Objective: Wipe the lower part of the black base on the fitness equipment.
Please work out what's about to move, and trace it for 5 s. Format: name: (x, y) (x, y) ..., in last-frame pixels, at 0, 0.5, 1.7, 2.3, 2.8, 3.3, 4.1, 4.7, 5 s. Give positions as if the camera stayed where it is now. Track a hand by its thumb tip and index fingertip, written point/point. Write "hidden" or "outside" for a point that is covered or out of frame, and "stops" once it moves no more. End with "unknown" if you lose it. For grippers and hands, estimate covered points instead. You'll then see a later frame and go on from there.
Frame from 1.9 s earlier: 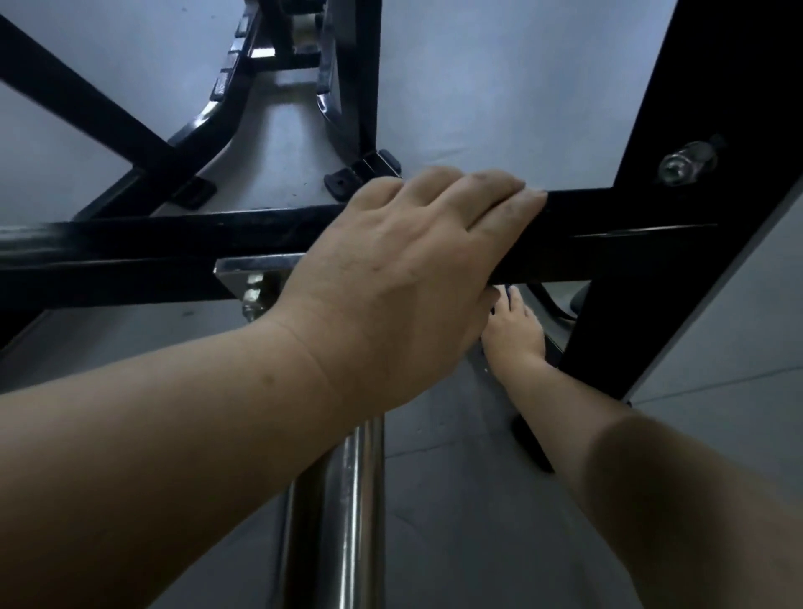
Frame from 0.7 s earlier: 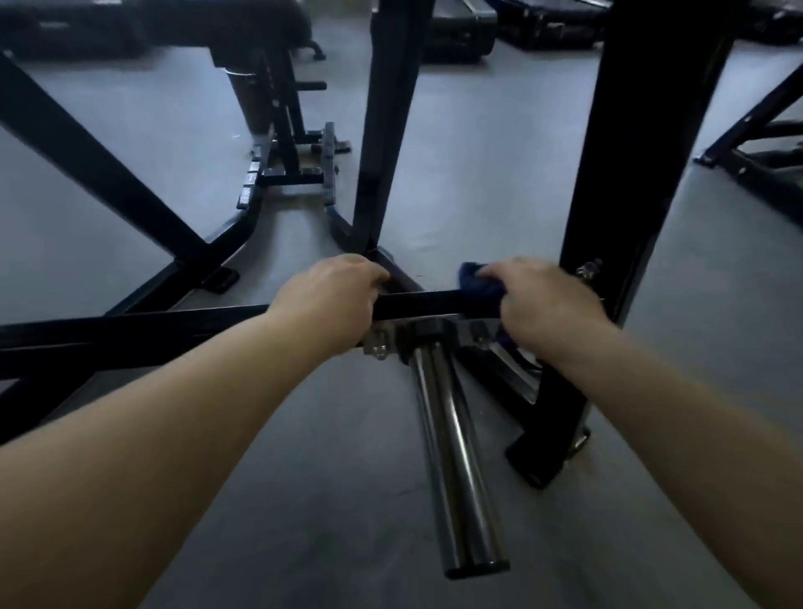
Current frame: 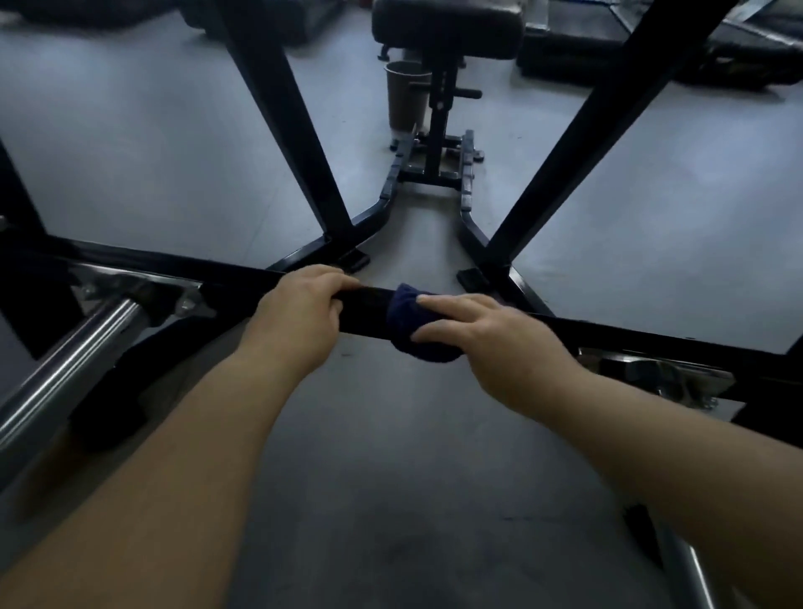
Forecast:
blue rag: (417, 325) (376, 318) (199, 286) (192, 270) (94, 261) (112, 245) (278, 265) (263, 238) outside
left hand: (335, 293)/(360, 275) (246, 281)/(261, 261) (122, 270)/(143, 250) (52, 292)/(29, 271) (44, 288)/(30, 261) (16, 285)/outside (163, 272)/(163, 231) (221, 216)/(222, 207) outside
right hand: (472, 346)/(411, 329) (425, 328)/(374, 321) (232, 279)/(185, 273) (212, 251)/(163, 253) (126, 269)/(85, 241) (116, 233)/(92, 226) (281, 268)/(273, 267) (268, 234)/(246, 216) outside

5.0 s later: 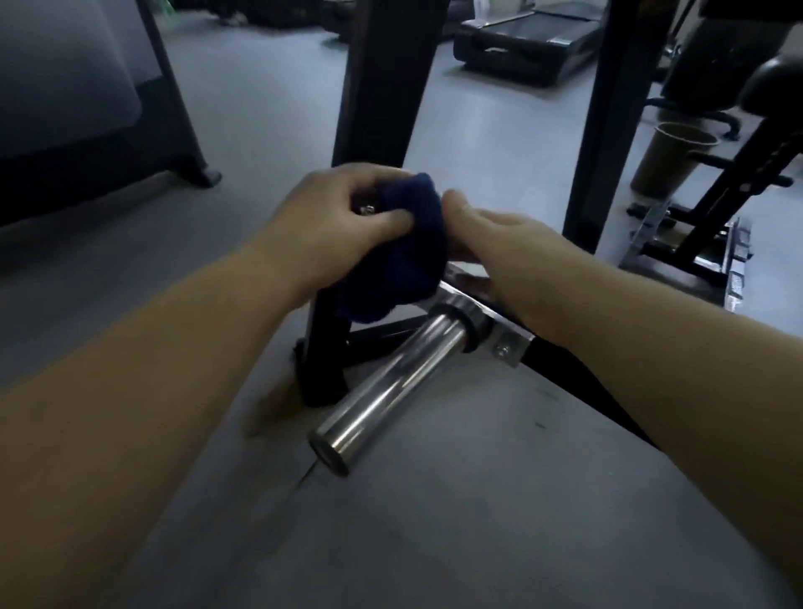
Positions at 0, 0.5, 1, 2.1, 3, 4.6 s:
blue rag: (399, 249) (351, 307) hidden (332, 336) hidden (319, 376)
left hand: (415, 217)/(419, 178) (331, 330)/(345, 309) (337, 358)/(349, 328) (310, 341)/(338, 331) (335, 367)/(336, 372) (299, 375)/(310, 364)
right hand: (444, 189)/(424, 226) (393, 291)/(412, 253) (401, 286)/(407, 250) (402, 287)/(406, 253) (404, 291)/(407, 254) (365, 303)/(365, 288)

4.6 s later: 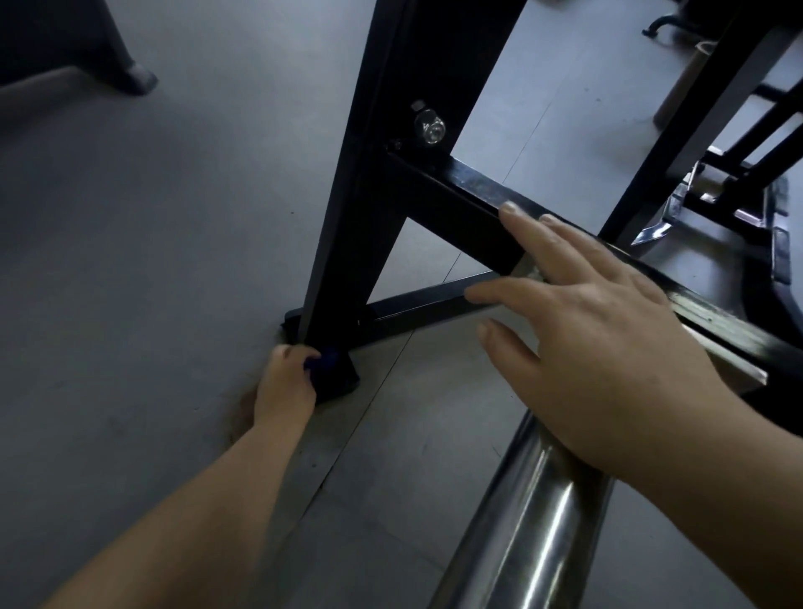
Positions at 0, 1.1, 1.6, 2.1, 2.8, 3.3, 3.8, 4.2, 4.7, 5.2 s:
blue rag: (324, 367) hidden outside hidden hidden hidden hidden hidden hidden hidden
right hand: (471, 314)/(445, 275) (531, 316)/(499, 277) unknown

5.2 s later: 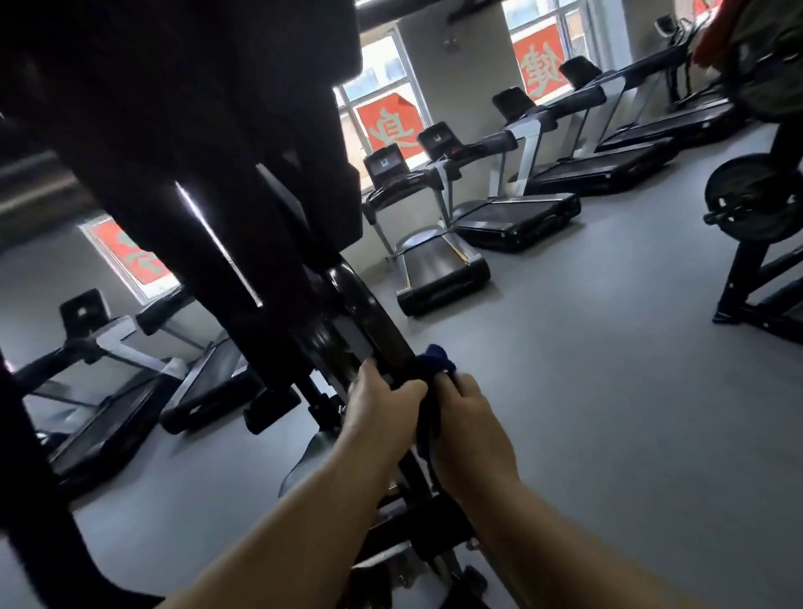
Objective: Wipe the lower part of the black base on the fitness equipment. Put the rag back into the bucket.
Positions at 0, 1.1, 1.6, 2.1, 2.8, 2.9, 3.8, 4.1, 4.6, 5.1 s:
blue rag: (433, 377) (453, 339) (770, 248) (762, 226) (615, 287) (588, 295) (482, 278) (450, 269) (413, 247) (402, 259)
left hand: (430, 382)/(409, 362) (452, 320)/(442, 326) (702, 186)/(712, 185) (688, 189)/(694, 200) (588, 278)/(584, 282) (567, 287)/(549, 301) (472, 285)/(456, 278) (443, 276)/(435, 276) (395, 246)/(393, 249) (382, 257)/(383, 261)
right hand: (424, 410)/(424, 372) (453, 327)/(414, 309) (764, 181)/(703, 154) (726, 167)/(724, 199) (612, 263)/(611, 269) (593, 267)/(593, 274) (489, 264)/(476, 265) (453, 259)/(447, 258) (419, 237)/(421, 240) (406, 249)/(403, 254)

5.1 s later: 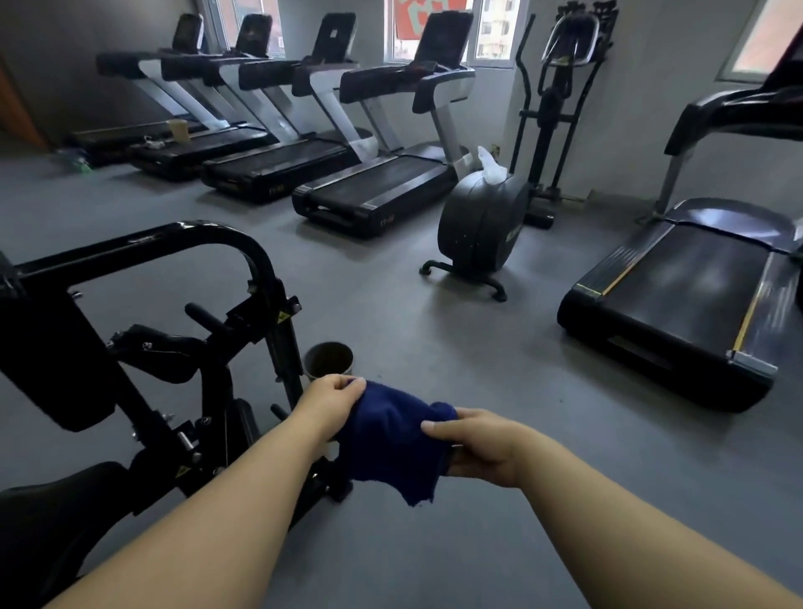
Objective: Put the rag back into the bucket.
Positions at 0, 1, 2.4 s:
blue rag: (393, 439) (393, 281) (341, 344)
left hand: (363, 376)/(368, 380) (387, 278)/(387, 289) (341, 352)/(325, 355)
right hand: (421, 433)/(417, 425) (397, 272)/(400, 278) (354, 338)/(352, 338)

